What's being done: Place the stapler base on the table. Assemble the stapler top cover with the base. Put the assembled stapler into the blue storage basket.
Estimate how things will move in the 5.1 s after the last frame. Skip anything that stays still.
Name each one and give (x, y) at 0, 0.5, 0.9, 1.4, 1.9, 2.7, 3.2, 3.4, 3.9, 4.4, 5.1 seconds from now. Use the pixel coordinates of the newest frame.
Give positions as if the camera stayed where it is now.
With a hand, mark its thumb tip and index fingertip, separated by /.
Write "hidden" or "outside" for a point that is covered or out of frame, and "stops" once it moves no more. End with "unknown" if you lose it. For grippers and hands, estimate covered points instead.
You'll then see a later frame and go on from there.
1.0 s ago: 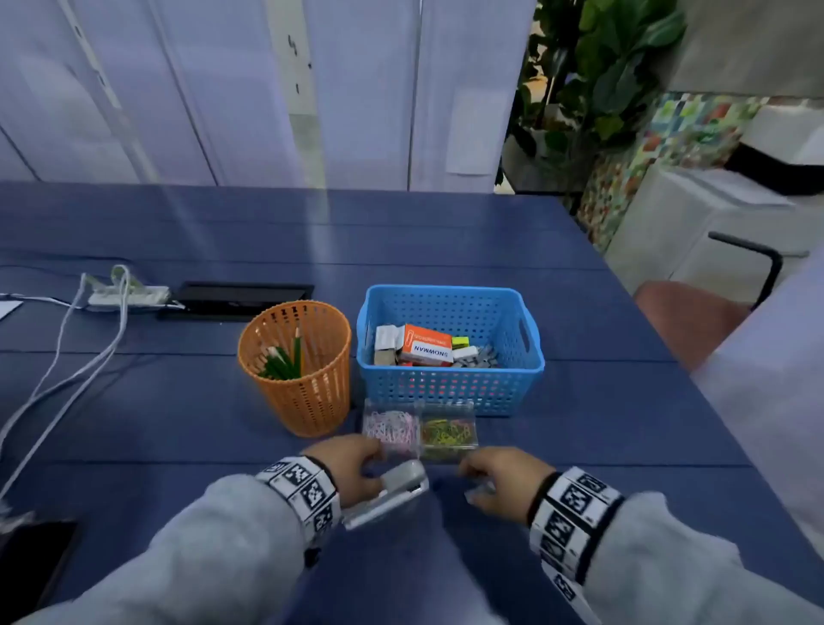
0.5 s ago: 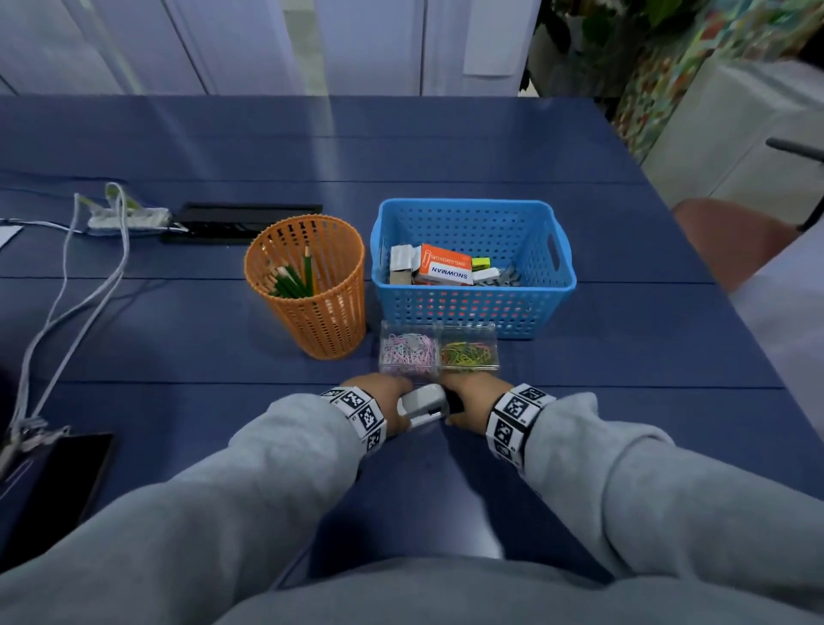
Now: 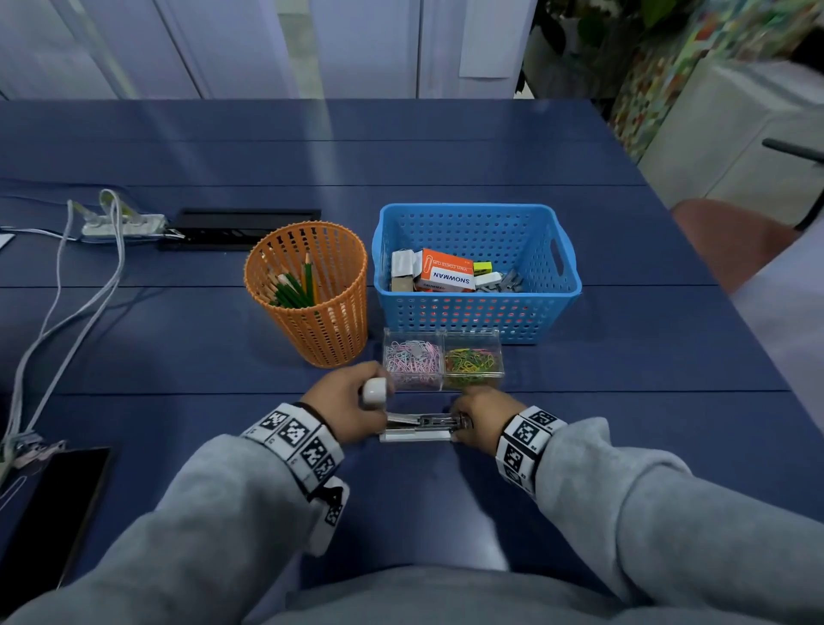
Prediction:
white stapler: (412, 423) (391, 423) (396, 425) (420, 427) (421, 426) (416, 426) (394, 425) (392, 424) (394, 423) (402, 419) (447, 414)
small strip of metal staples: hidden hidden hidden (506, 418) (480, 407) hidden hidden hidden hidden hidden hidden
left hand: (384, 419)/(393, 399) (323, 428)/(320, 411) (343, 434)/(337, 416) (393, 433)/(407, 408) (394, 432)/(407, 411) (393, 432)/(406, 412) (338, 438)/(335, 410) (334, 438)/(333, 417) (340, 436)/(339, 416) (336, 422)/(338, 400) (439, 431)/(439, 404)
right hand: (450, 435)/(452, 414) (450, 439)/(450, 414) (450, 440)/(450, 414) (525, 435)/(504, 401) (486, 415)/(485, 410) (443, 418)/(448, 413) (446, 428)/(448, 416) (448, 426)/(448, 409) (440, 429)/(447, 420) (457, 430)/(462, 417) (463, 429)/(467, 406)

